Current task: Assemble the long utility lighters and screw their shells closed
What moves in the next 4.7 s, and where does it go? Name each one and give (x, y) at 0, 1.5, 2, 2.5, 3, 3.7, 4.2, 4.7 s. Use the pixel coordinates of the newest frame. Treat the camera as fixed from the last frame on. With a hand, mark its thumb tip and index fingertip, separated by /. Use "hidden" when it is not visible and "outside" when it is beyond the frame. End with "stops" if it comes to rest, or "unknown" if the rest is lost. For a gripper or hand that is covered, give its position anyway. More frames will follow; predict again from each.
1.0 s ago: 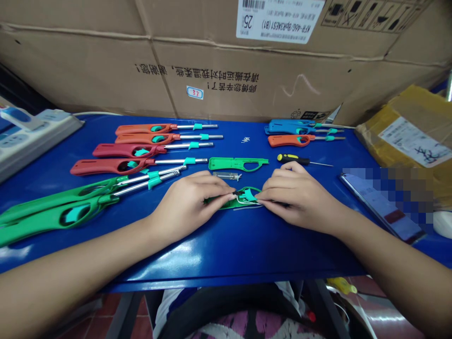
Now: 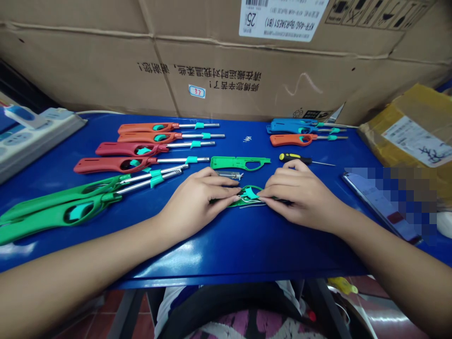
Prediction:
left hand: (239, 199)/(244, 195) (233, 208)/(245, 194) (233, 207)/(247, 197) (232, 205)/(250, 189) stops
right hand: (263, 196)/(261, 201) (266, 199)/(264, 206) (265, 201)/(263, 208) (270, 199)/(262, 206) (271, 188)/(280, 196) (279, 197)/(272, 202) (273, 200)/(272, 199) (275, 201)/(268, 201)

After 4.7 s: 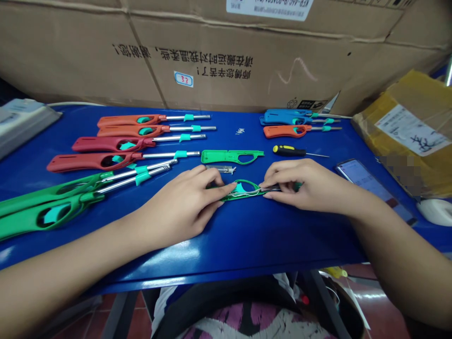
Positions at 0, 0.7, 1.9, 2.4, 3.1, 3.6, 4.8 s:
right hand: (268, 195)/(262, 195) (265, 190)/(266, 197) (272, 179)/(267, 182) (271, 183)/(271, 186) (269, 185)/(266, 191) (260, 194)/(253, 192) (260, 191)/(256, 193)

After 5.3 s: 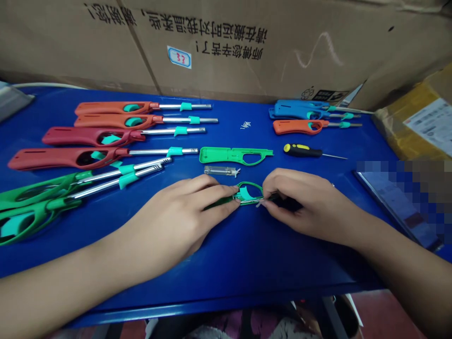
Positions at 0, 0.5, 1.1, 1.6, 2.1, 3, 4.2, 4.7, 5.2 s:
open green utility lighter: (249, 194) (250, 195) (243, 197) (241, 199) (245, 198) (244, 194) stops
small clear fuel tank: (221, 170) (221, 170) (226, 171) (218, 194) (215, 192) (220, 200) stops
left hand: (219, 216)/(243, 204) (227, 214)/(246, 200) (223, 174)/(230, 170) (223, 205)/(227, 197) (220, 197)/(228, 190) (222, 207)/(238, 197) (220, 210)/(236, 198) stops
right hand: (269, 199)/(269, 204) (268, 202)/(264, 206) (260, 213)/(266, 211) (254, 202)/(254, 204) (249, 195)/(253, 194) (250, 199)/(250, 203) (252, 202)/(251, 207) stops

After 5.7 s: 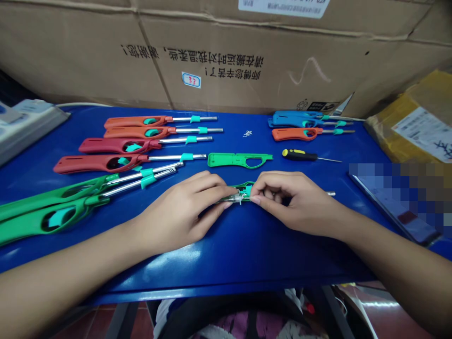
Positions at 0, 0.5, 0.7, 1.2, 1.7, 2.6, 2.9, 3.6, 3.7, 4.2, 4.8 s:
right hand: (255, 199)/(255, 205) (254, 198)/(254, 205) (254, 199)/(254, 205) (254, 199)/(255, 205) (254, 200)/(254, 206) (252, 198)/(252, 204) (253, 197)/(251, 204) (251, 198)/(249, 204) (250, 199)/(248, 204) (255, 192)/(252, 195) (252, 188)/(251, 194)

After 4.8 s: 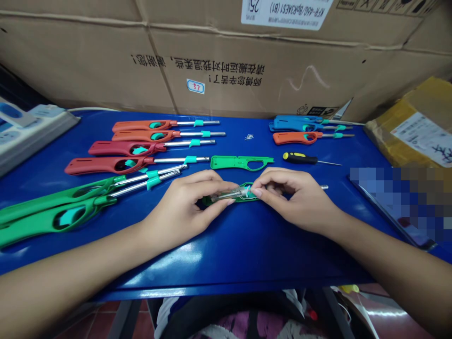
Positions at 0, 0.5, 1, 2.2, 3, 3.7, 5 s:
small clear fuel tank: (228, 194) (228, 194) (228, 195) (227, 193) (228, 193) (216, 196) (215, 197)
left hand: (231, 200)/(242, 189) (232, 199)/(243, 190) (230, 199)/(242, 189) (232, 198)/(242, 186) (235, 199)/(241, 189) (216, 201)/(225, 196) (218, 203)/(221, 202)
right hand: (254, 190)/(252, 196) (254, 190)/(251, 196) (254, 191)/(251, 196) (253, 192)/(251, 196) (252, 189)/(251, 194) (254, 192)/(246, 187) (252, 212)/(230, 199)

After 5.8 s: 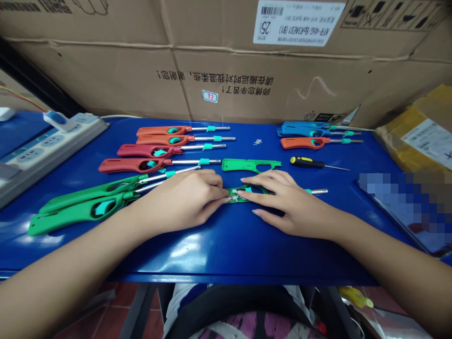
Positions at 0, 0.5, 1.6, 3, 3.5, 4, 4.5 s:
open green utility lighter: (251, 192) (252, 192) (254, 193) (255, 199) (260, 202) (257, 205) (264, 205)
left hand: (225, 199)/(226, 203) (231, 199)/(233, 200) (238, 204)/(247, 202) (241, 210)/(251, 207) (242, 213)/(252, 211) (245, 216)/(253, 212) (244, 216)/(256, 211)
right hand: (258, 210)/(238, 197) (257, 212)/(238, 198) (256, 201)/(253, 202) (260, 202)/(258, 208) (264, 209)/(262, 212) (269, 214)/(261, 213) (266, 209)/(261, 208)

